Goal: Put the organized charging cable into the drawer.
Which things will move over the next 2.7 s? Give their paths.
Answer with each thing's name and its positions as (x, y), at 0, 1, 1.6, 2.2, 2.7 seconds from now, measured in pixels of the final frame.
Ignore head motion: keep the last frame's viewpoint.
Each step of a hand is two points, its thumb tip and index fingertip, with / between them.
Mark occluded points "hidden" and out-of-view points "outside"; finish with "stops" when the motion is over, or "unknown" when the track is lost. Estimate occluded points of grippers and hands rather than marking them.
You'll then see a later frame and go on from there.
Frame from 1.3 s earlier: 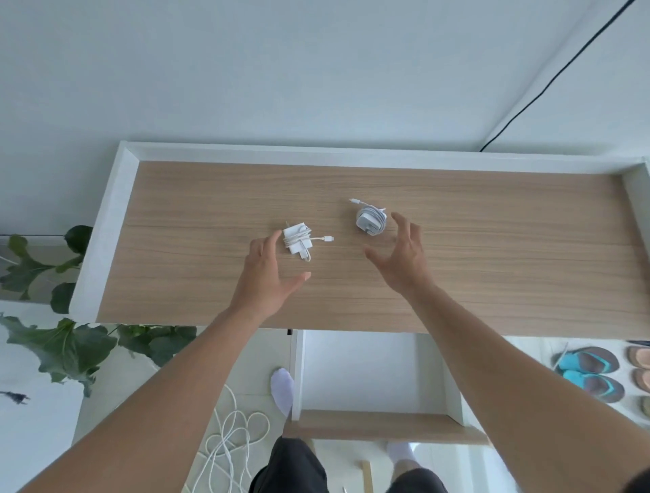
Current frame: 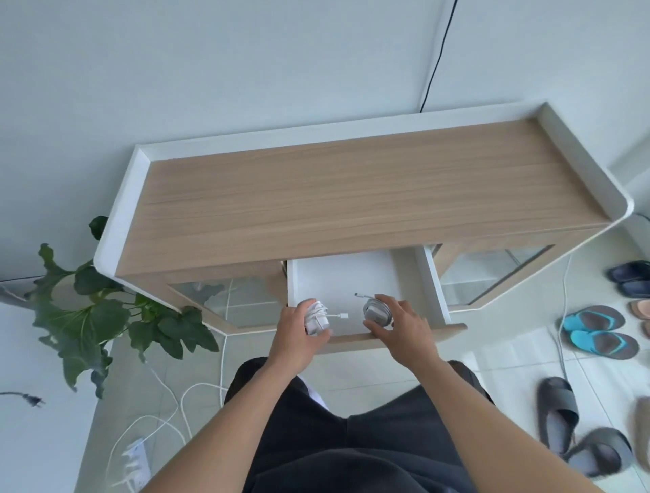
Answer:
gray-white charger with coiled cable: (377, 312) (361, 321) (361, 321) hidden hidden
white drawer with wooden front: (364, 300) (365, 301) (361, 281) (343, 267) (343, 267)
left hand: (329, 329)/(317, 301) (341, 343)/(336, 309) (331, 296)/(312, 237) (321, 225)/(298, 205) (318, 203)/(299, 180)
right hand: (365, 320)/(375, 297) (360, 311)/(375, 289) (365, 295)/(368, 251) (358, 224)/(368, 199) (358, 190)/(370, 170)

